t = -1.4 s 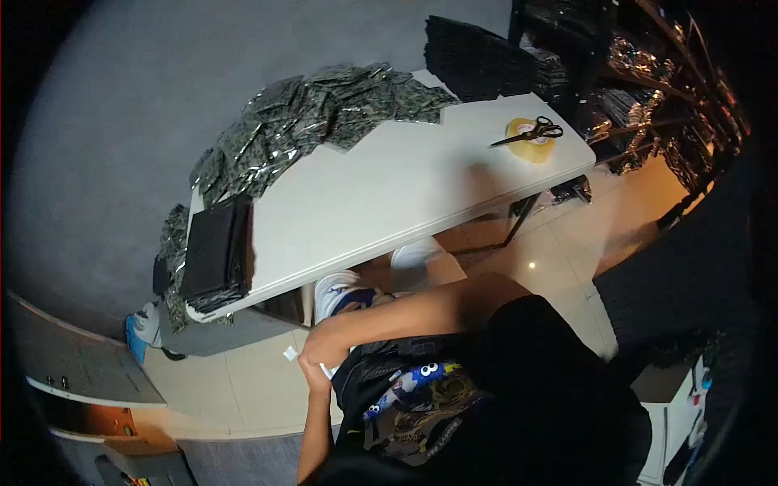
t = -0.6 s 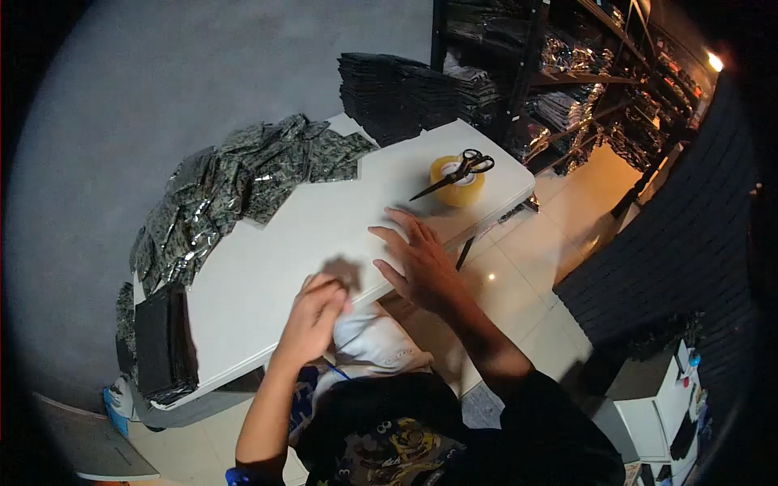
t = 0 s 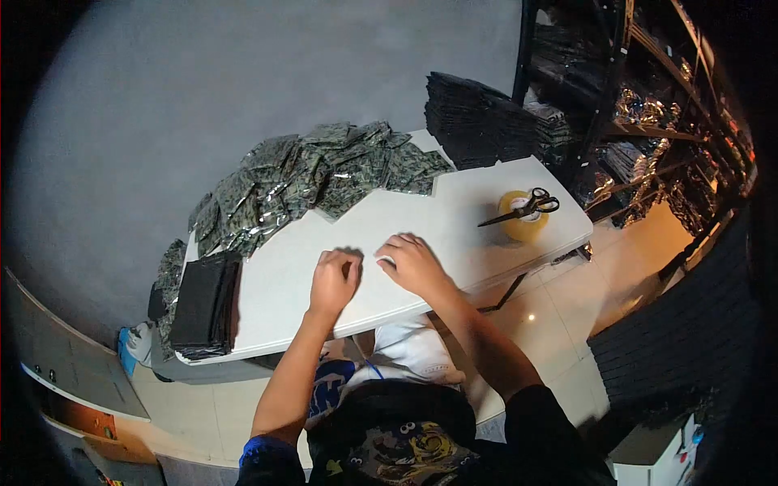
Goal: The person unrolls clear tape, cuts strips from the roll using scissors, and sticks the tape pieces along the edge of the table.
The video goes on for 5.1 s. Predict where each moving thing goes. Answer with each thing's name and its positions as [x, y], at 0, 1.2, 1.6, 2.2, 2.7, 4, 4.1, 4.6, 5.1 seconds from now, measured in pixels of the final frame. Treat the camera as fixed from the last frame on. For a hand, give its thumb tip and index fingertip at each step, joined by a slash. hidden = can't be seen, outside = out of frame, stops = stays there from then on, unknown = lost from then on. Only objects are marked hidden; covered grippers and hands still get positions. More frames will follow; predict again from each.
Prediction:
black scissors: [523, 210] [495, 189] [322, 239] [309, 243] [298, 253] stops
roll of clear yellowish tape: [523, 215] [520, 213] [374, 257] [356, 271] [347, 266] [352, 260] [352, 259] [343, 263] [351, 268]
left hand: [361, 266]/[355, 260] [459, 207]/[467, 193] [298, 260]/[300, 249] [294, 269]/[298, 257] [307, 282]/[320, 274] [324, 280]/[331, 283] [328, 282]/[333, 285] [310, 262]/[306, 253] [303, 270]/[306, 267]
right hand: [381, 264]/[382, 254] [508, 230]/[514, 209] [393, 286]/[383, 266] [372, 301]/[361, 283] [364, 299]/[363, 282] [360, 298]/[362, 278] [359, 295]/[361, 275] [349, 292]/[352, 271] [349, 298]/[352, 274]

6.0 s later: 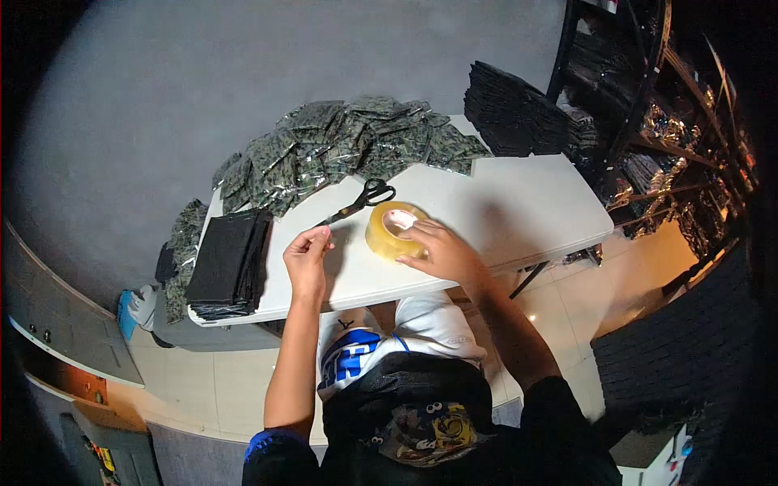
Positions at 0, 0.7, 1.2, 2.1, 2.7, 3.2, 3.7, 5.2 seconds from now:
roll of clear yellowish tape: [397, 230] [410, 222] [423, 209] [424, 205] [429, 199] [423, 202] stops
left hand: [325, 229]/[327, 228] [305, 233]/[305, 233] [302, 243]/[302, 243] [290, 250]/[291, 249] [291, 247]/[291, 245] [299, 247]/[299, 248] [290, 249]/[295, 239] [306, 260]/[305, 263]
right hand: [401, 259]/[402, 235] [409, 244]/[406, 226] [405, 222]/[407, 205] [410, 220]/[411, 201] [412, 211]/[416, 196] [323, 234]/[314, 213] [340, 232]/[344, 227] [372, 189]/[358, 183]

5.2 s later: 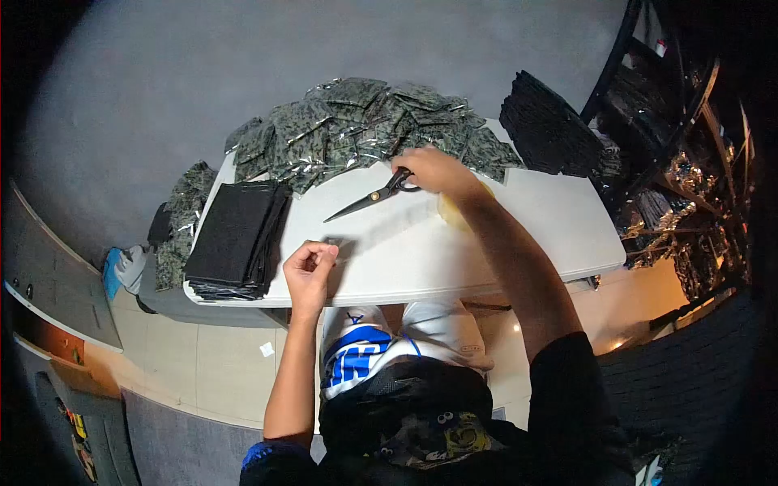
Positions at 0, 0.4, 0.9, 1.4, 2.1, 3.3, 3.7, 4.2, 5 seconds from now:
black scissors: [382, 193] [409, 161] [427, 300] [387, 299] [374, 291] [372, 292] [372, 291] [374, 291] [373, 307]
left hand: [334, 248]/[332, 251] [336, 244]/[335, 245] [336, 231]/[338, 233] [336, 238]/[337, 235] [337, 246]/[339, 243] [336, 251]/[337, 248] [337, 250]/[337, 247] [316, 247]/[329, 228] [313, 244]/[327, 226]
right hand: [410, 181]/[397, 172] [444, 182]/[435, 164] [440, 328]/[426, 334] [397, 329]/[386, 333] [384, 318]/[371, 325] [378, 321]/[373, 329] [377, 322]/[374, 329] [378, 321]/[375, 327] [390, 336]/[376, 343]

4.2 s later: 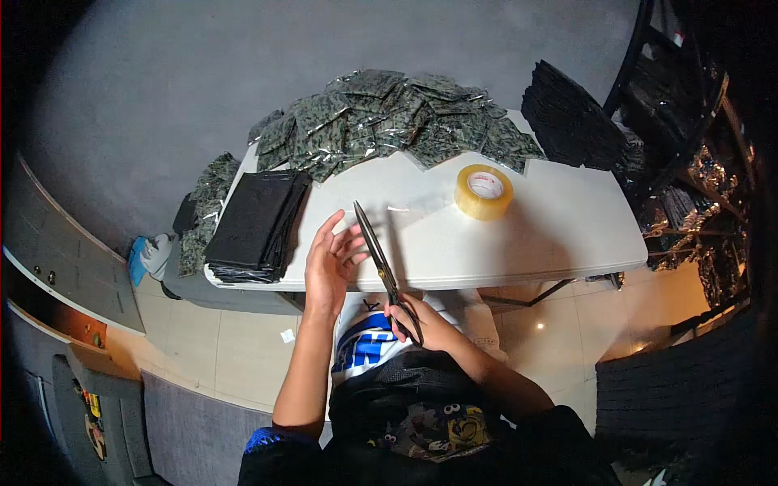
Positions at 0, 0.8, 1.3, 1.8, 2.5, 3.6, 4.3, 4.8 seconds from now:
black scissors: [387, 277] [383, 292] [424, 298] [398, 273] stops
left hand: [327, 232]/[342, 214] [325, 228]/[341, 212] [358, 221]/[339, 205] [356, 230]/[334, 207] stops
right hand: [388, 307]/[386, 313] [396, 321]/[384, 328] [436, 326]/[423, 330] [409, 300]/[393, 311] [398, 297]/[389, 308] stops

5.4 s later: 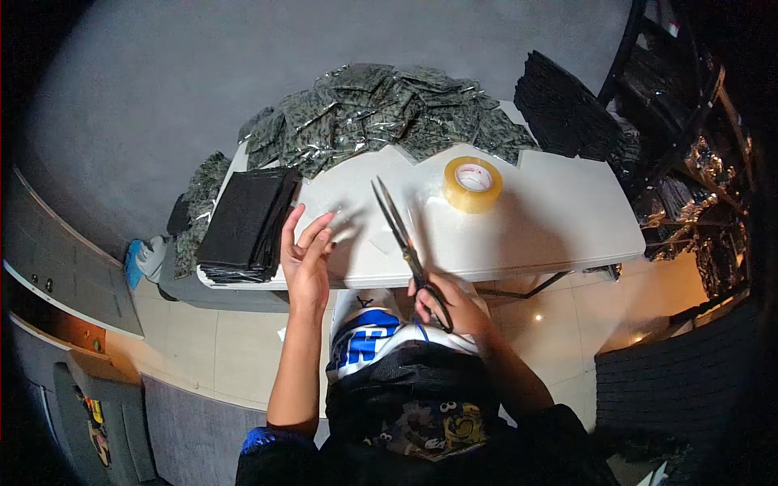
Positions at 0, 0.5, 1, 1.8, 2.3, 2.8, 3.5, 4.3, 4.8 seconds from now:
black scissors: [410, 256] [430, 250] [436, 256] [447, 248] stops
roll of clear yellowish tape: [472, 185] [472, 185] [472, 185] [472, 185] [472, 185] [472, 185] [470, 181] [451, 186] [451, 186]
left hand: [325, 232]/[301, 207] [367, 242]/[329, 197] [335, 222]/[301, 191] [334, 220]/[301, 190] [339, 230]/[312, 190] [343, 228]/[307, 191] [360, 232]/[312, 191] [339, 235]/[292, 190] [325, 229]/[288, 194]
right hand: [415, 291]/[412, 294] [432, 284]/[430, 286] [470, 264]/[465, 247] [481, 237]/[470, 221] [393, 234]/[387, 221] [387, 213]/[390, 207] [437, 197]/[431, 168] [476, 213]/[467, 196] [486, 245]/[476, 229]

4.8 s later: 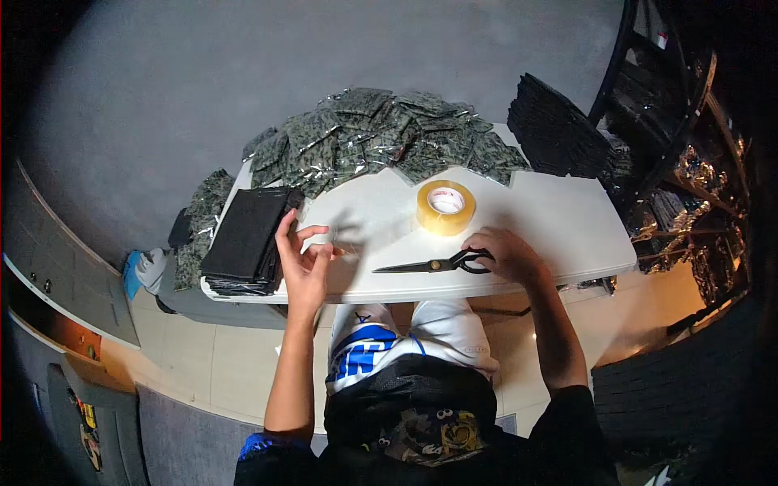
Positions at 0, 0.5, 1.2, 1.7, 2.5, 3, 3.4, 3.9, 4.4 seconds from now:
black scissors: [440, 265] [439, 272] [392, 309] [381, 286] [377, 285] [375, 284] [370, 288] [447, 255] [478, 247]
left hand: [329, 245]/[295, 212] [323, 242]/[294, 212] [321, 240]/[296, 210] [321, 244]/[296, 213] [320, 248]/[294, 216] [318, 250]/[293, 218] [310, 250]/[282, 221] [314, 247]/[283, 207] [429, 236]/[403, 188]
right hand: [479, 262]/[469, 247] [478, 285]/[471, 263] [404, 333]/[396, 339] [392, 312]/[382, 321] [386, 311]/[378, 320] [383, 311]/[379, 321] [378, 312]/[377, 321] [471, 270]/[469, 261] [488, 252]/[482, 240]

